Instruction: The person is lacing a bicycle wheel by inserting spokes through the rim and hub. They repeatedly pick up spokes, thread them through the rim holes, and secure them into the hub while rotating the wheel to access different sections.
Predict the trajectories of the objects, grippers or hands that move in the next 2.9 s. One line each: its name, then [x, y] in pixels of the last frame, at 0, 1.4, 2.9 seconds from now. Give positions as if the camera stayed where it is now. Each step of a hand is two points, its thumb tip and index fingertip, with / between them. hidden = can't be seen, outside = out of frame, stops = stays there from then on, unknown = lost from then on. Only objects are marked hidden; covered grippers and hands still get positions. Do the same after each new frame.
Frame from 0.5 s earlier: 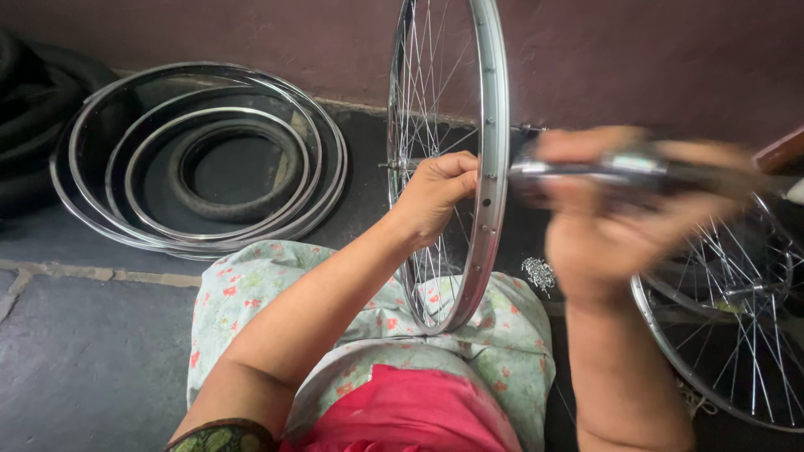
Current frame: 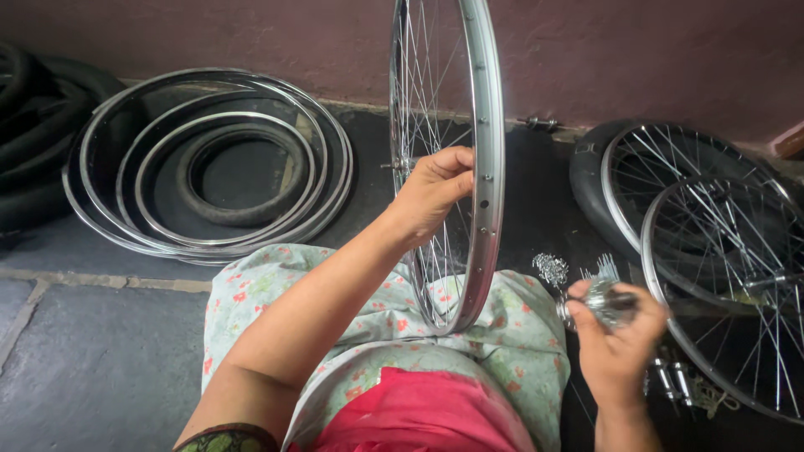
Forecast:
spoked silver bicycle wheel: [446, 163] [452, 156] [429, 153]
chrome spoke driver tool: [603, 305] [578, 412] [578, 412]
left hand: [480, 177]/[485, 171] [471, 122]/[479, 105] [436, 124]/[438, 87]
right hand: [574, 307]/[621, 291] [453, 304]/[443, 301] [411, 296]/[417, 266]

